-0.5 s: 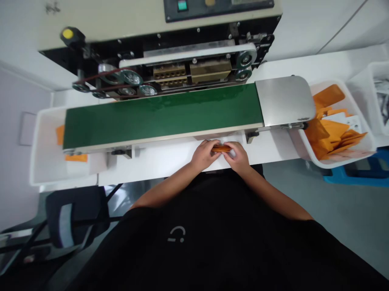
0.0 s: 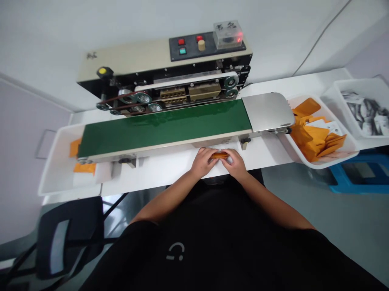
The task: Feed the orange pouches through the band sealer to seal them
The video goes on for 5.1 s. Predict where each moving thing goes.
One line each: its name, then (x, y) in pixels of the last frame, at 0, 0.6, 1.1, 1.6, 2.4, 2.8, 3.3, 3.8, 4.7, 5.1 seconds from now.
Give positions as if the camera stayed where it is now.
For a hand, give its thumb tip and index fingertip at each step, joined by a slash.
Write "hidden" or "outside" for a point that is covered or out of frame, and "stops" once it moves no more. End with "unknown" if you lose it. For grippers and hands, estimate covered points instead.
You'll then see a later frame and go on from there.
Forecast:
orange pouch: hidden hidden hidden hidden (226, 155) (266, 125) (260, 98) (246, 92) (208, 97) (208, 97)
right hand: (222, 158)/(221, 151) (223, 160)/(222, 152) (226, 158)/(227, 150) (223, 161)/(221, 158) (230, 157)/(230, 151) (265, 134)/(272, 131) (262, 105)/(268, 100) (249, 99)/(252, 94) (226, 140)/(226, 138) (219, 163)/(224, 155)

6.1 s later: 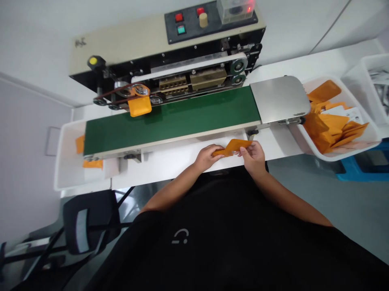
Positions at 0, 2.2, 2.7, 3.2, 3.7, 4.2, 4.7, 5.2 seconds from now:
orange pouch: (238, 145) (193, 91) (193, 91) (193, 91) (193, 91) (193, 91) (193, 91) hidden
orange pouch: hidden hidden hidden hidden hidden (230, 143) (225, 146) (247, 119)

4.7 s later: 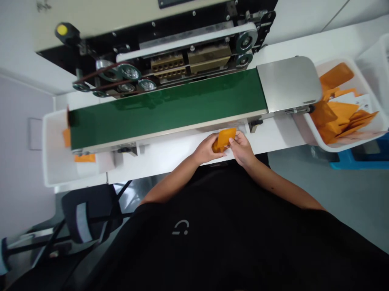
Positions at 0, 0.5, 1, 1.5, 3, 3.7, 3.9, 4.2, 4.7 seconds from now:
orange pouch: (227, 137) (261, 107) (267, 55) (234, 65) (93, 95) stops
orange pouch: hidden hidden hidden hidden (272, 102) (262, 59) (250, 59) (231, 65) (231, 65)
left hand: (227, 156)/(224, 135) (223, 147)/(223, 136) (222, 147)/(224, 136) (222, 147)/(224, 136) (223, 147)/(222, 137) (222, 146)/(223, 138) (222, 147)/(222, 139) (222, 146)/(222, 138) (216, 143)/(219, 139)
right hand: (229, 139)/(230, 138) (260, 118)/(282, 89) (279, 63)/(285, 58) (242, 65)/(246, 63) (272, 108)/(274, 109) (270, 70)/(267, 68) (258, 68)/(255, 67) (254, 75)/(254, 80) (222, 153)/(221, 151)

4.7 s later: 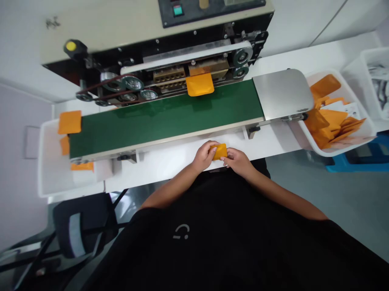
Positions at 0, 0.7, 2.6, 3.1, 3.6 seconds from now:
orange pouch: hidden (226, 145) (213, 85) stops
orange pouch: hidden hidden (320, 111) (340, 102) hidden
right hand: (222, 159)/(221, 157) (230, 151)/(228, 148) (321, 101)/(314, 98) (353, 105)/(349, 105) (322, 114)/(334, 94)

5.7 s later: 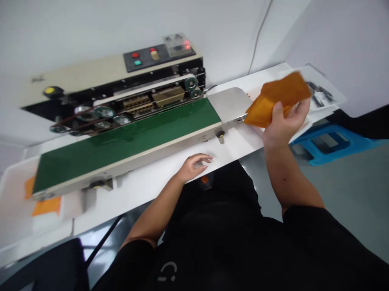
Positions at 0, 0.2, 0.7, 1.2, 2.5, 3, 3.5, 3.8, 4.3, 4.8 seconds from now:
stack of orange pouches: (277, 99) (210, 154) (193, 162) (195, 162) (190, 158) (192, 159) (192, 160) (192, 160) (189, 159) (193, 159)
orange pouch: hidden hidden hidden hidden (209, 151) (218, 105) (208, 93) (196, 97) (70, 143) (70, 143)
left hand: (208, 168)/(211, 159) (210, 172)/(195, 147) (197, 167)/(184, 151) (196, 167)/(194, 158) (195, 162)/(189, 155) (196, 163)/(189, 156) (195, 163)/(190, 156) (196, 164)/(191, 156) (196, 163)/(189, 156) (200, 166)/(191, 157)
right hand: (255, 114)/(267, 89) (216, 157)/(218, 143) (199, 164)/(195, 159) (196, 165)/(195, 155) (213, 151)/(216, 141) (218, 105)/(219, 104) (212, 93)/(213, 96) (199, 93)/(200, 96) (200, 161)/(199, 153) (201, 160)/(200, 154)

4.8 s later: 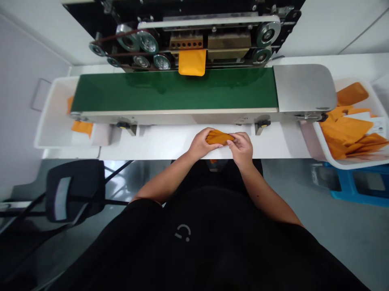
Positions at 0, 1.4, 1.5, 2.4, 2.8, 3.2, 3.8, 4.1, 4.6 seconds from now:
orange pouch: hidden (282, 96) (291, 80) (250, 60) stops
orange pouch: hidden hidden hidden hidden hidden hidden hidden (237, 140) (286, 94)
right hand: (227, 142)/(228, 135) (288, 105)/(293, 104) (297, 90)/(303, 87) (273, 66)/(280, 59) (225, 148)/(227, 138) (227, 146)/(227, 136) (227, 144)/(228, 144) (239, 141)/(241, 139) (289, 107)/(296, 103)

